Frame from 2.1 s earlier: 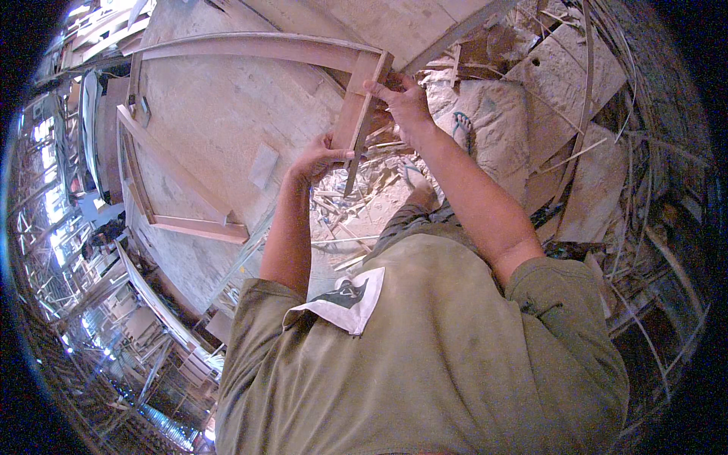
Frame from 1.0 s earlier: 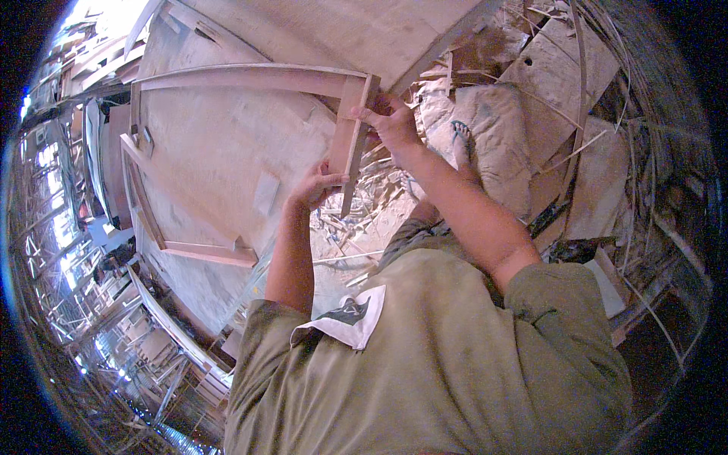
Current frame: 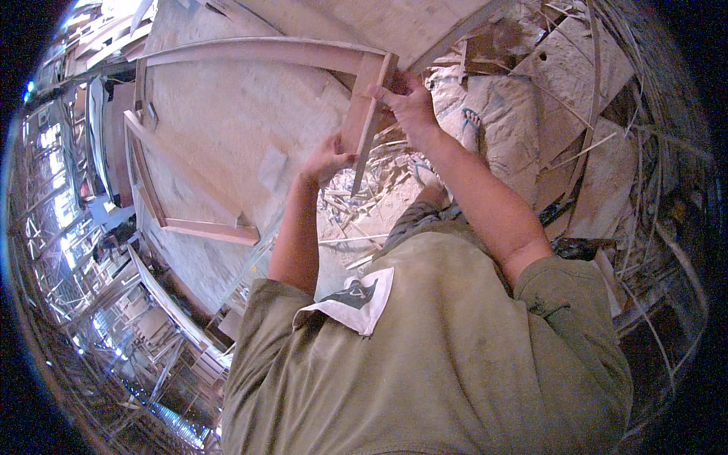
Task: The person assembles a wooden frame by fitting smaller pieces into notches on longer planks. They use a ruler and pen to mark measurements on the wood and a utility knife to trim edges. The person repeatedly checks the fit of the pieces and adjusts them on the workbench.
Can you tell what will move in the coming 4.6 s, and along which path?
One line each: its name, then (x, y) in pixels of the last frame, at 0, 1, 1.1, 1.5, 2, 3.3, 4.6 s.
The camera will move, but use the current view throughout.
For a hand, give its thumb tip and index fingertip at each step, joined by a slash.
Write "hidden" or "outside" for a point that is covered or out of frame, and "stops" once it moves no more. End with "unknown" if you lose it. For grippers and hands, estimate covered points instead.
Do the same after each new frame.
left hand: (360, 158)/(359, 136) (357, 159)/(358, 137) (359, 159)/(356, 139) (359, 163)/(357, 136) (358, 164)/(357, 142) (357, 165)/(355, 148) (391, 65)/(389, 59)
right hand: (372, 88)/(384, 80) (380, 73)/(395, 57) (379, 74)/(393, 58) (378, 77)/(402, 60) (382, 83)/(394, 59) (395, 80)/(392, 59) (386, 86)/(387, 75)

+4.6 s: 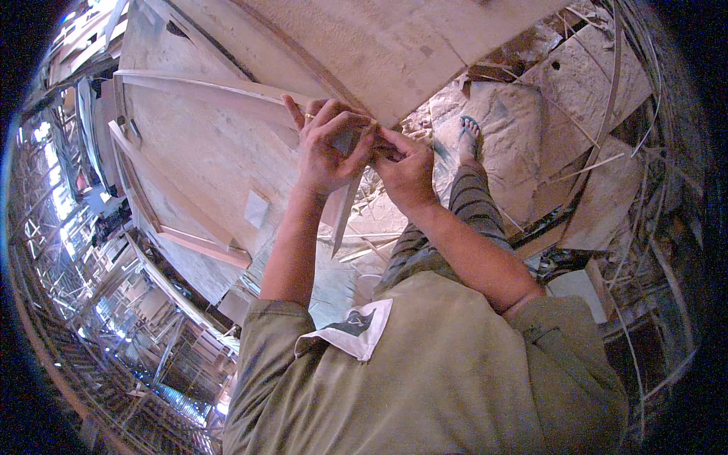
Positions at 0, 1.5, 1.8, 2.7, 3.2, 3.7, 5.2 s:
long wooden frame piece with short angled end: (245, 96) (239, 105) (241, 110) (218, 128) (204, 149) (204, 149) (231, 94)
small rectangular sanding block: (256, 209) (256, 209) (256, 209) (256, 209) (270, 212) (255, 198) (359, 214)
left hand: (373, 133)/(371, 124) (296, 194)/(282, 182) (327, 216)/(327, 200) (340, 225)/(335, 194) (282, 211)/(261, 204) (270, 211)/(243, 194) (358, 149)/(352, 141)
right hand: (368, 149)/(370, 131) (383, 159)/(396, 132) (341, 222)/(351, 187) (351, 212)/(360, 186) (448, 189)/(450, 173) (388, 249)/(395, 232) (371, 229)/(365, 211)

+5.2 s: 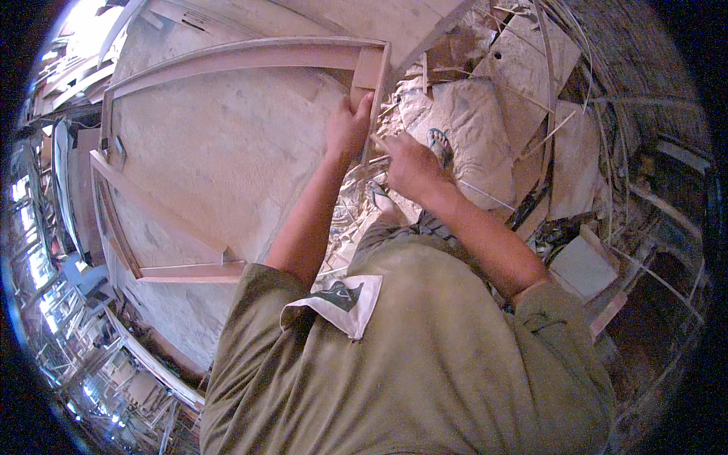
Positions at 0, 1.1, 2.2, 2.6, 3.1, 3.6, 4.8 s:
small rectangular sanding block: (382, 146) (402, 69) (402, 175) (390, 171) (422, 65) (409, 58) (384, 208)
left hand: (369, 96)/(357, 104) (369, 101)/(361, 109) (378, 94)/(363, 103) (384, 94)/(365, 102) (380, 97)/(361, 101) stops
right hand: (396, 159)/(386, 144) (406, 85)/(409, 76) (410, 189)/(401, 172) (399, 190)/(395, 174) (424, 83)/(428, 74) (410, 79)/(416, 72) (397, 200)/(393, 185)

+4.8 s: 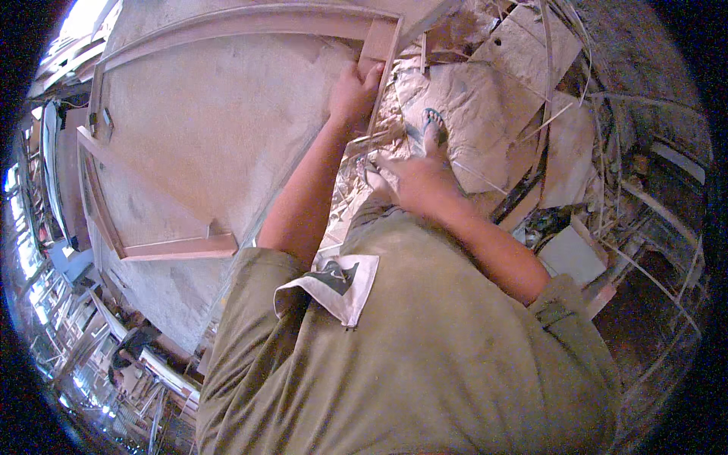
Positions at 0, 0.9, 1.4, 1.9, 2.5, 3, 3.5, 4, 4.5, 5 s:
long wooden frame piece with short angled end: (259, 20) (218, 27) (192, 33) (183, 44) (142, 90) (163, 198) (243, 322) (265, 298) (266, 351) (282, 407)
small rectangular sanding block: (384, 175) (465, 52) outside outside outside outside outside outside outside (301, 23)
left hand: (380, 66)/(361, 68) (361, 76)/(345, 85) (357, 234)/(356, 242) (412, 255)/(414, 259) (383, 274)/(390, 277) (252, 318)/(260, 306) (179, 383)/(174, 346) (187, 372)/(188, 359) (232, 397)/(237, 400) (269, 408)/(279, 425)
right hand: (397, 167)/(393, 153) (455, 48)/(460, 34) (324, 30)/outside (311, 45)/(297, 9) (298, 85)/(291, 66) (255, 191)/(238, 174) (320, 326)/(286, 300) (284, 201)/(272, 192) outside (304, 13)/outside

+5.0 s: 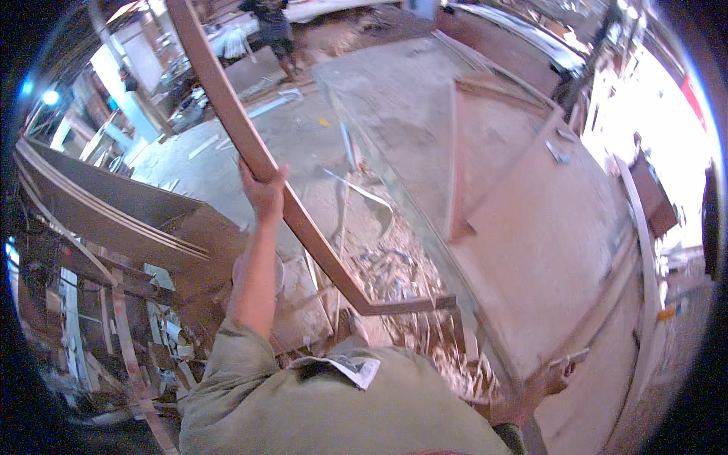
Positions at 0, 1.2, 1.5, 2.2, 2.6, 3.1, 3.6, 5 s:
long wooden frame piece with short angled end: (259, 165) (158, 120) (173, 97) (217, 43) (245, 22) (288, 5) outside outside
small rectangular sanding block: (566, 361) (360, 64) (328, 57) (363, 86) (374, 71) (372, 82) (419, 62) (357, 60)
utility knife: hidden (420, 53) (420, 53) (420, 53) (420, 53) (420, 53) (420, 53) (352, 51)
left hand: (288, 165)/(246, 149) (188, 116)/(164, 128) (190, 90)/(168, 99) (213, 29)/(201, 28) (243, 8)/(232, 6) outside outside outside
right hand: (567, 358)/(573, 364) (363, 74)/(367, 69) (334, 67)/(337, 62) (356, 90)/(364, 90) (368, 71)/(375, 72) (361, 79)/(369, 80) (414, 55)/(420, 56) (340, 54)/(343, 56)

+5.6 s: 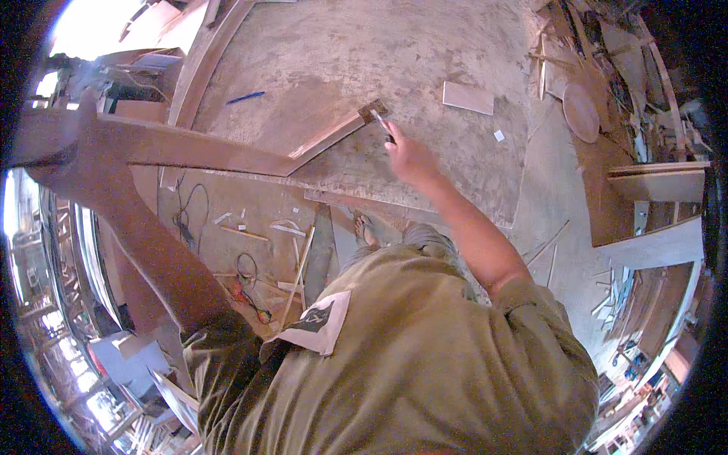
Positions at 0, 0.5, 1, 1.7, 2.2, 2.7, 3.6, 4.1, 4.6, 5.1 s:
long wooden frame piece with short angled end: (142, 144) (145, 149) (146, 154) (148, 165) (148, 170) (153, 175) (145, 175) (151, 176) (132, 180) (106, 192)
utility knife: (383, 125) (368, 126) (369, 129) (374, 133) (386, 134) (373, 131) (385, 132) (375, 134) (419, 122) (390, 91)
right hand: (390, 146)/(392, 122) (370, 144)/(375, 122) (371, 142)/(374, 124) (381, 151)/(382, 132) (388, 156)/(391, 133) (373, 145)/(375, 124) (387, 154)/(390, 130) (379, 150)/(379, 129) (407, 136)/(413, 124) (382, 110)/(391, 103)

